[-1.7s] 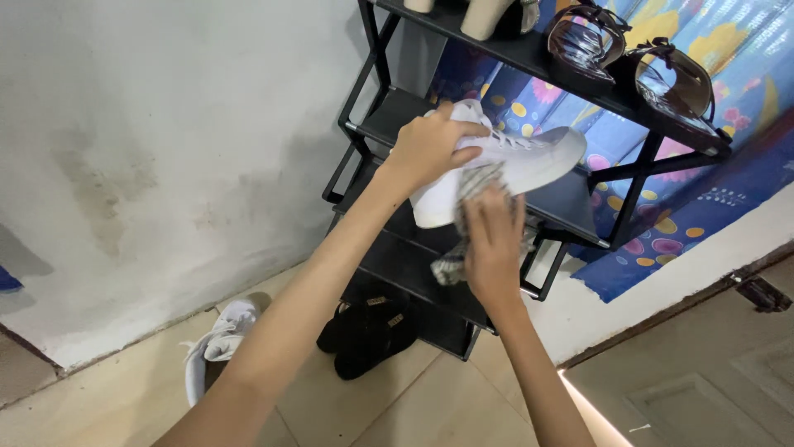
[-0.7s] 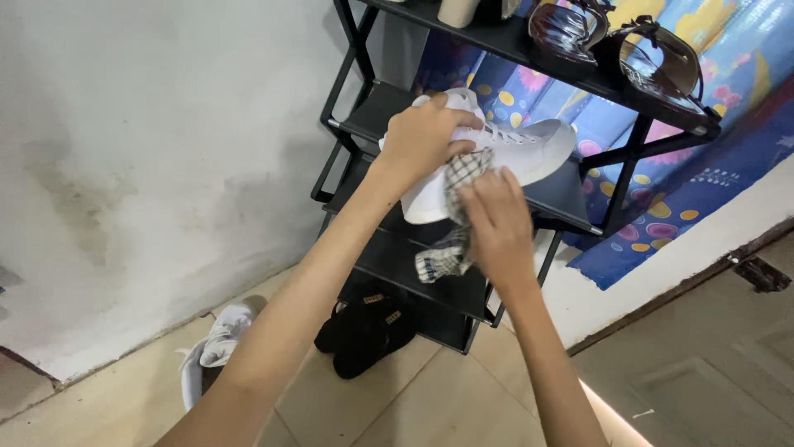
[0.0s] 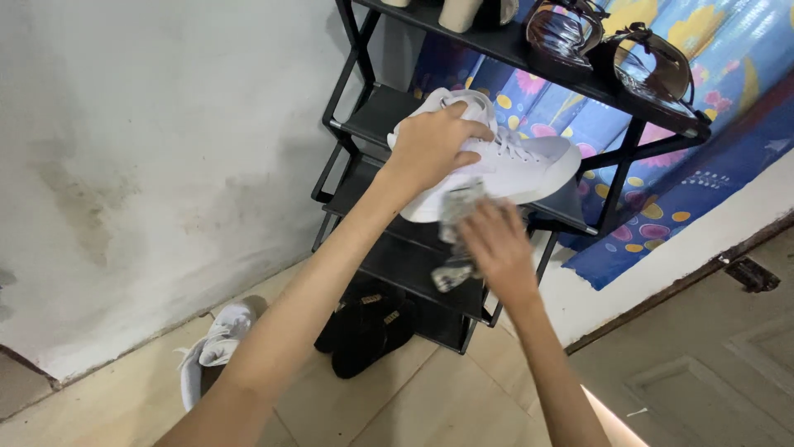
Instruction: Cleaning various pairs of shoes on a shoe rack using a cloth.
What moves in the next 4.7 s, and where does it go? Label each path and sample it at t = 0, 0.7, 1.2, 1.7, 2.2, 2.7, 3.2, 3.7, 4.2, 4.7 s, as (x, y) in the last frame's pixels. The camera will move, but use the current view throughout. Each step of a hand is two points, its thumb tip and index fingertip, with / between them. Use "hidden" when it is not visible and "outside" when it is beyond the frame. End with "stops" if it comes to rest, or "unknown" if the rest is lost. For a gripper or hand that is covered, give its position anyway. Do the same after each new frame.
checkered cloth: (457, 226) (497, 219) (462, 224) (499, 200) (480, 206) (491, 214) (517, 211) (445, 219) (487, 207) (520, 202)
left hand: (476, 162)/(489, 138) (476, 162)/(486, 138) (480, 162)/(489, 140) (478, 161)/(480, 141) (474, 159)/(476, 139) (487, 165)/(491, 144) (473, 158)/(475, 138) stops
right hand: (475, 241)/(464, 221) (511, 218)/(512, 196) (481, 235)/(471, 208) (514, 212)/(508, 184) (487, 216)/(484, 192) (504, 227)/(504, 196) (523, 202)/(519, 180) (455, 225)/(449, 206) (510, 206)/(507, 179) (530, 207)/(525, 182)

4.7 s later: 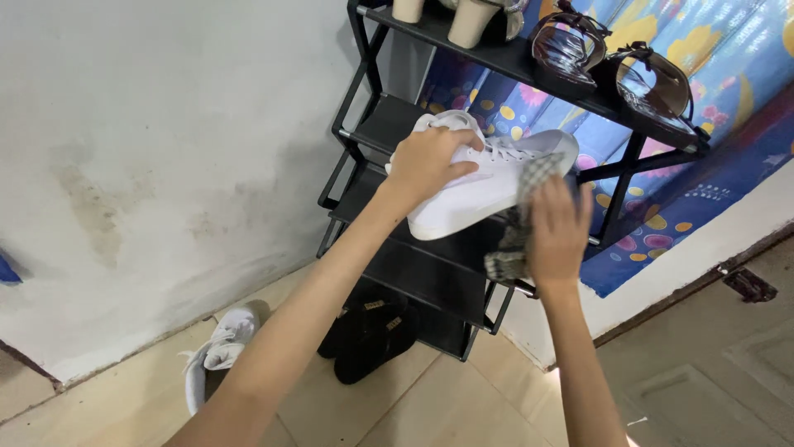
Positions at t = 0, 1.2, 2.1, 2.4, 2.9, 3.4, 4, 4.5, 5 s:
checkered cloth: (524, 211) (528, 229) (471, 208) (488, 218) (438, 241) (468, 224) (488, 237) (493, 218) (446, 234)
left hand: (475, 169)/(477, 149) (499, 185)/(511, 165) (470, 164)/(476, 146) (467, 167)/(467, 147) (470, 168)/(466, 149) (483, 179)/(491, 155) (493, 184)/(506, 160) (469, 173)/(473, 150) (476, 176)/(479, 153)
right hand: (534, 216)/(529, 192) (542, 221)/(536, 201) (485, 220)/(480, 191) (501, 221)/(490, 202) (455, 243)/(444, 226) (487, 231)/(478, 208) (509, 242)/(510, 195) (505, 216)/(495, 187) (459, 240)/(445, 207)

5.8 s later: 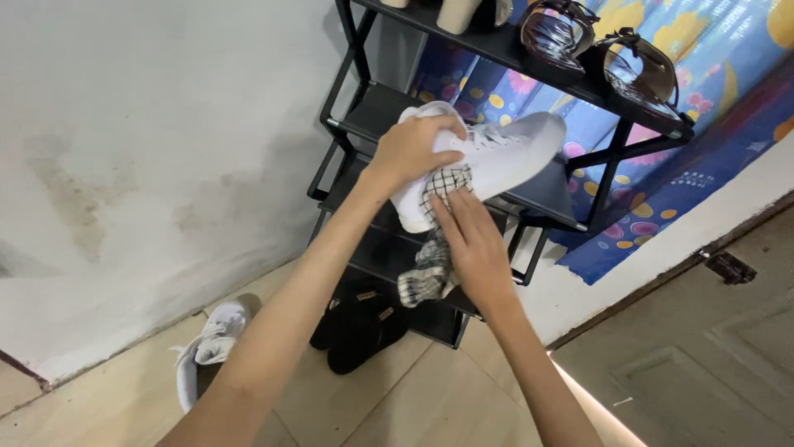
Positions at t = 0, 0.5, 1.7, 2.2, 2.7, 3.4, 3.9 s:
checkered cloth: (434, 226) (421, 236) (487, 206) (472, 216) (441, 249) (440, 240) (439, 231)
right hand: (456, 229)/(440, 195) (432, 239)/(419, 211) (504, 200)/(494, 163) (485, 221)/(475, 187) (457, 249)/(443, 219) (460, 233)/(449, 198) (459, 232)/(453, 203)

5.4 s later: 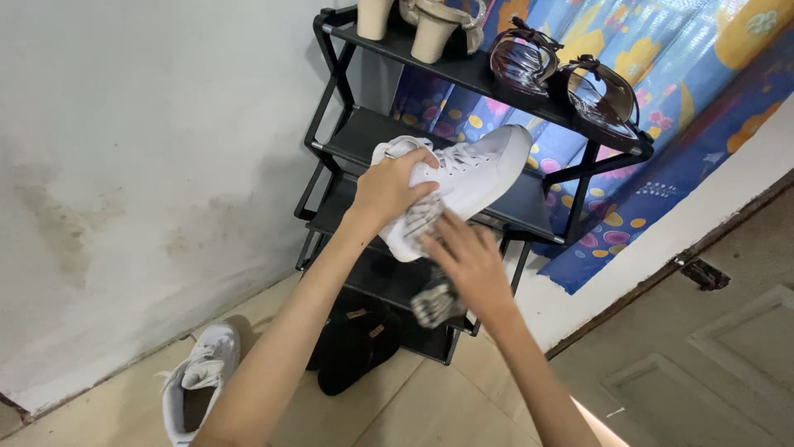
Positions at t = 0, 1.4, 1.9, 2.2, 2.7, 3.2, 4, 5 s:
checkered cloth: (429, 256) (476, 234) (445, 253) (471, 227) (477, 214) (473, 227) (482, 222) (449, 247)
left hand: (437, 190)/(432, 166) (451, 188)/(449, 165) (448, 185)/(447, 162) (443, 185)/(442, 163) (439, 183)/(435, 162) (440, 186)/(437, 165) (443, 185)/(442, 162) (445, 189)/(444, 165)
right hand: (445, 254)/(425, 230) (490, 233)/(479, 204) (464, 254)/(450, 226) (479, 239)/(471, 211) (489, 226)/(480, 201) (484, 231)/(474, 206) (492, 227)/(483, 197) (464, 245)/(451, 222)

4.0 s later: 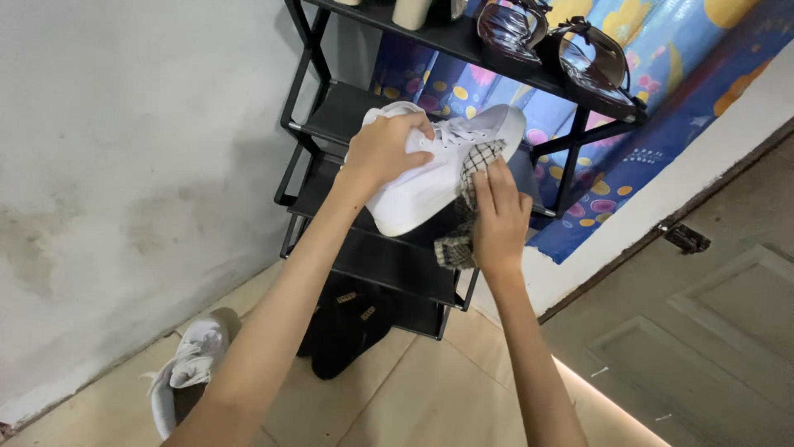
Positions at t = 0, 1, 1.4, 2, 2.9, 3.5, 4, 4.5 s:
checkered cloth: (470, 199) (438, 227) (437, 219) (444, 220) (415, 225) (414, 228) (468, 200) (476, 211)
left hand: (429, 162)/(427, 138) (431, 166)/(429, 141) (437, 172)/(437, 148) (433, 168)/(434, 144) (432, 169)/(429, 144) (432, 169)/(428, 143) (430, 166)/(427, 141) (443, 169)/(442, 146)
right hand: (480, 203)/(471, 173) (453, 224)/(439, 201) (449, 225)/(442, 198) (466, 211)/(453, 180) (425, 233)/(415, 204) (425, 234)/(414, 206) (474, 198)/(466, 168) (491, 208)/(484, 180)

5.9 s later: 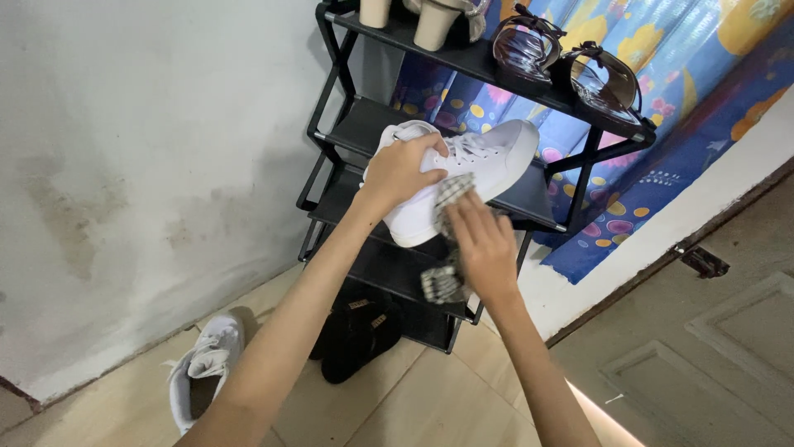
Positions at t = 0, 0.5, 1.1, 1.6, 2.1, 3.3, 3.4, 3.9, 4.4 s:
checkered cloth: (447, 233) (524, 195) (472, 207) (479, 192) (447, 209) (495, 190) (494, 202) (445, 245) (486, 236)
left hand: (445, 176)/(442, 154) (448, 179)/(444, 155) (449, 177)/(447, 154) (452, 173)/(450, 153) (444, 172)/(449, 152) (449, 176)/(448, 156) (450, 178)/(450, 157) (458, 180)/(460, 159) (484, 178)/(479, 164)
right hand: (464, 228)/(454, 203) (564, 191)/(577, 144) (479, 224)/(467, 167) (501, 215)/(472, 165) (465, 231)/(445, 190) (503, 203)/(495, 176) (504, 207)/(496, 180) (460, 252)/(444, 217) (506, 219)/(496, 185)

